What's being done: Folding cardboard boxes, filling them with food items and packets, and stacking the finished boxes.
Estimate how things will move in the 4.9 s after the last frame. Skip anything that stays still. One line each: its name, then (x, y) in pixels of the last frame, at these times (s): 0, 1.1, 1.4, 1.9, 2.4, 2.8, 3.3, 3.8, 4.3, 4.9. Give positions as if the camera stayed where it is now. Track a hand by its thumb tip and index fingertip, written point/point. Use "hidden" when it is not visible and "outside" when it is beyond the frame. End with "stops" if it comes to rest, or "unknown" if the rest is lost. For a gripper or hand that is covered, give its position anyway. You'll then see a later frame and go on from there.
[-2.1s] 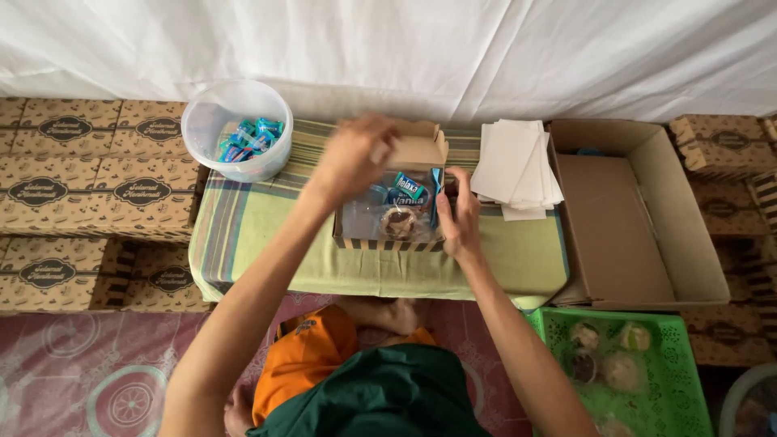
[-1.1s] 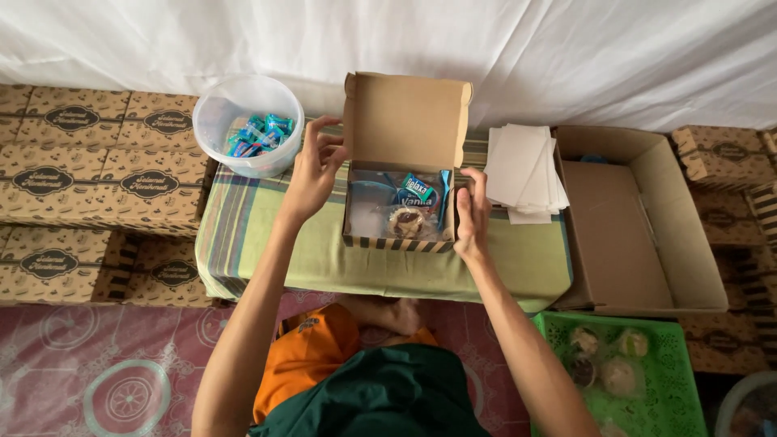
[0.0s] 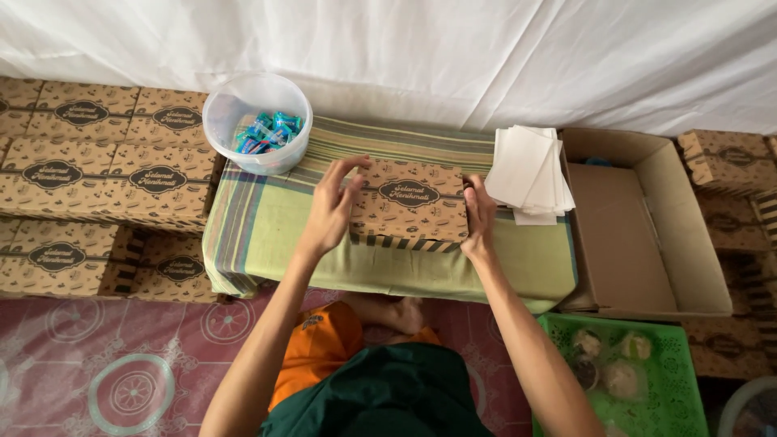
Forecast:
patterned brown cardboard snack box: (409, 203) (408, 205) (405, 206) (409, 204) (407, 205) (407, 205) (412, 206) (412, 204) (415, 210) (433, 199)
left hand: (357, 171)/(372, 159) (366, 180)/(382, 177) (351, 169)/(380, 170) (358, 172)/(384, 174) (368, 190)/(382, 183) (363, 177)/(382, 175) (381, 206)/(397, 178) (444, 206)/(442, 170) (406, 194)/(398, 163) (394, 213)/(370, 191)
right hand: (474, 190)/(450, 188) (466, 194)/(452, 193) (466, 201)/(447, 197) (480, 222)/(448, 184) (462, 196)/(453, 197) (467, 205)/(451, 187) (458, 198)/(458, 200) (464, 195)/(460, 200) (442, 194)/(457, 164) (481, 191)/(489, 175)

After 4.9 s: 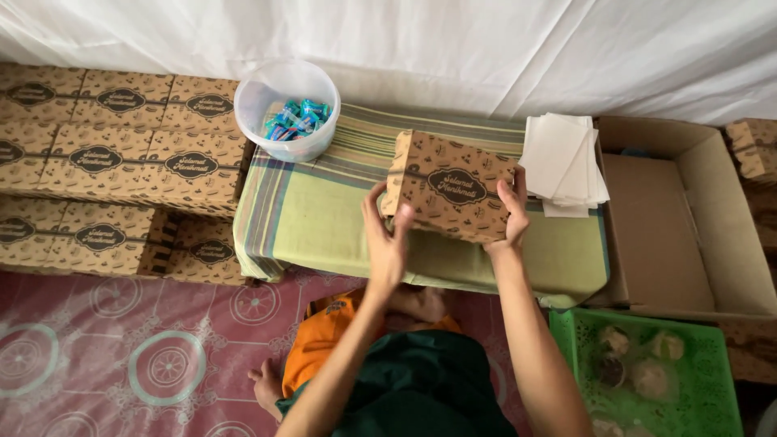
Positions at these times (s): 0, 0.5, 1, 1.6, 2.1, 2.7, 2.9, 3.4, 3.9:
patterned brown cardboard snack box: (453, 188) (444, 184) (357, 209) (148, 269) (178, 268) (184, 247) stops
left hand: (412, 203)/(388, 180) (432, 212)/(380, 187) (332, 242)/(282, 237) (131, 307)/(81, 314) (164, 294)/(121, 298) (160, 270)/(126, 280) (162, 268)/(125, 278) (233, 285)/(218, 285) (373, 278)/(383, 276)
right hand: (503, 181)/(513, 163) (497, 180)/(503, 162) (493, 182)/(476, 167) (472, 187)/(465, 174) (465, 192)/(460, 178) (463, 192)/(460, 178) (463, 191)/(460, 178) (461, 188)/(459, 176) (447, 222)/(442, 206)

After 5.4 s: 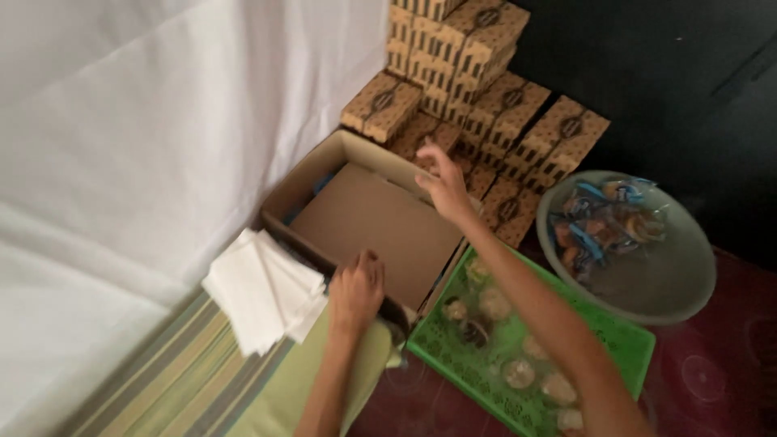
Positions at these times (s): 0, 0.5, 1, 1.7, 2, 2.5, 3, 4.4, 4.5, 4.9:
patterned brown cardboard snack box: (425, 6) (425, 6) outside outside (415, 47) (398, 183) (308, 310) outside outside outside
left hand: (383, 264)/(375, 260) (374, 276)/(359, 273) (375, 283)/(356, 271) (379, 272)/(361, 268) (383, 258)/(366, 254) (371, 252)/(362, 240) (247, 402)/(226, 345) outside outside outside
right hand: (408, 173)/(413, 149) (436, 57)/(438, 10) (427, 41)/outside (433, 43)/(437, 1) (417, 102)/(440, 82) (418, 247)/(429, 211) (323, 421)/(304, 368) outside/(228, 404) outside/(225, 395) outside/(200, 433)

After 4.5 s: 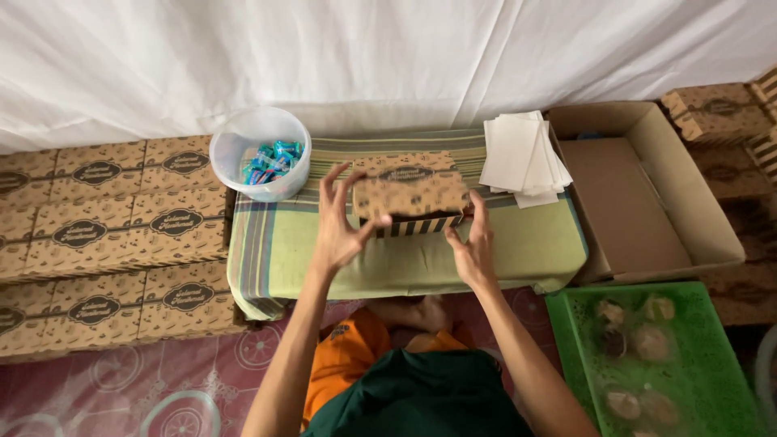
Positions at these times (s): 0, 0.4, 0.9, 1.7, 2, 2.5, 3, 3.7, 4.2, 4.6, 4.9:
patterned brown cardboard snack box: (409, 194) (406, 186) (409, 185) (401, 180) stops
white paper napkin: (511, 152) (511, 152) (511, 152) (514, 143) (478, 112) (332, 162) (380, 200) (405, 193) (408, 189) (405, 191) (388, 196)
left hand: (399, 220)/(368, 171) (371, 126)/(353, 112) (397, 131)/(388, 104) (488, 170)/(500, 137) (467, 134)/(473, 96) (375, 201)/(327, 156) (405, 250)/(387, 204) (391, 232)/(344, 183) (382, 219)/(347, 174) (368, 223)/(383, 204) (367, 232)/(384, 209)
right hand: (446, 228)/(468, 188) (440, 232)/(445, 191) (447, 232)/(452, 190) (489, 232)/(521, 213) (486, 224)/(506, 209) (459, 230)/(462, 221) (404, 222)/(414, 185) (456, 219)/(461, 180) (446, 201)/(457, 186) (443, 138)/(421, 147) (407, 173)/(398, 166)

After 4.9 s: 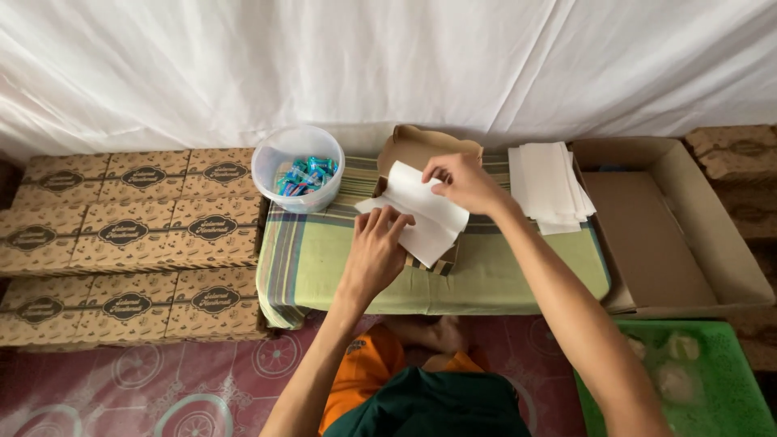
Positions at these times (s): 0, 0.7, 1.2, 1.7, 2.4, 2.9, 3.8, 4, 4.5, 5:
patterned brown cardboard snack box: (419, 194) (418, 205) (423, 204) (430, 206) stops
white paper napkin: (415, 212) (410, 220) (416, 217) (419, 224) (408, 223) (402, 225) (403, 228) (403, 224) (425, 226) (425, 226)
left hand: (393, 245)/(412, 224) (432, 265)/(423, 239) (426, 240)/(424, 220) (383, 222)/(372, 199) (386, 223)/(376, 197) (385, 224)/(376, 197) (386, 225)/(377, 198) (385, 223)/(376, 197) (387, 201)/(379, 188) (379, 210)/(365, 177)
right hand: (435, 191)/(427, 184) (425, 194)/(410, 181) (430, 198)/(415, 187) (431, 193)/(415, 182) (420, 231)/(411, 214) (409, 225)/(396, 203) (411, 229)/(396, 207) (412, 223)/(400, 197) (469, 205)/(479, 217) (471, 207)/(477, 210)

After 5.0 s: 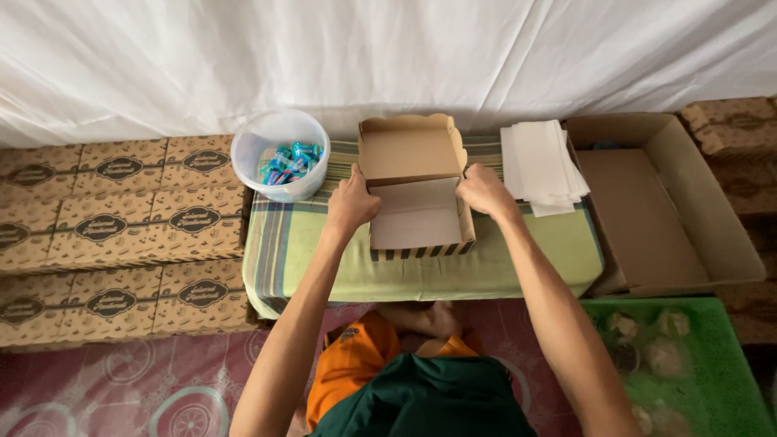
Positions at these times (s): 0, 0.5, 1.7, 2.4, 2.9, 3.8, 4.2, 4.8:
left hand: (368, 201)/(353, 167) (371, 192)/(361, 169) (368, 196)/(359, 171) (366, 197)/(363, 173) (368, 248)/(361, 213) (368, 247)/(363, 213) stops
right hand: (463, 194)/(469, 197) (460, 192)/(466, 199) (455, 191)/(464, 194) (464, 194)/(467, 198) (469, 244)/(479, 203) (468, 242)/(478, 197) (461, 241)/(478, 205) (463, 247)/(476, 202)

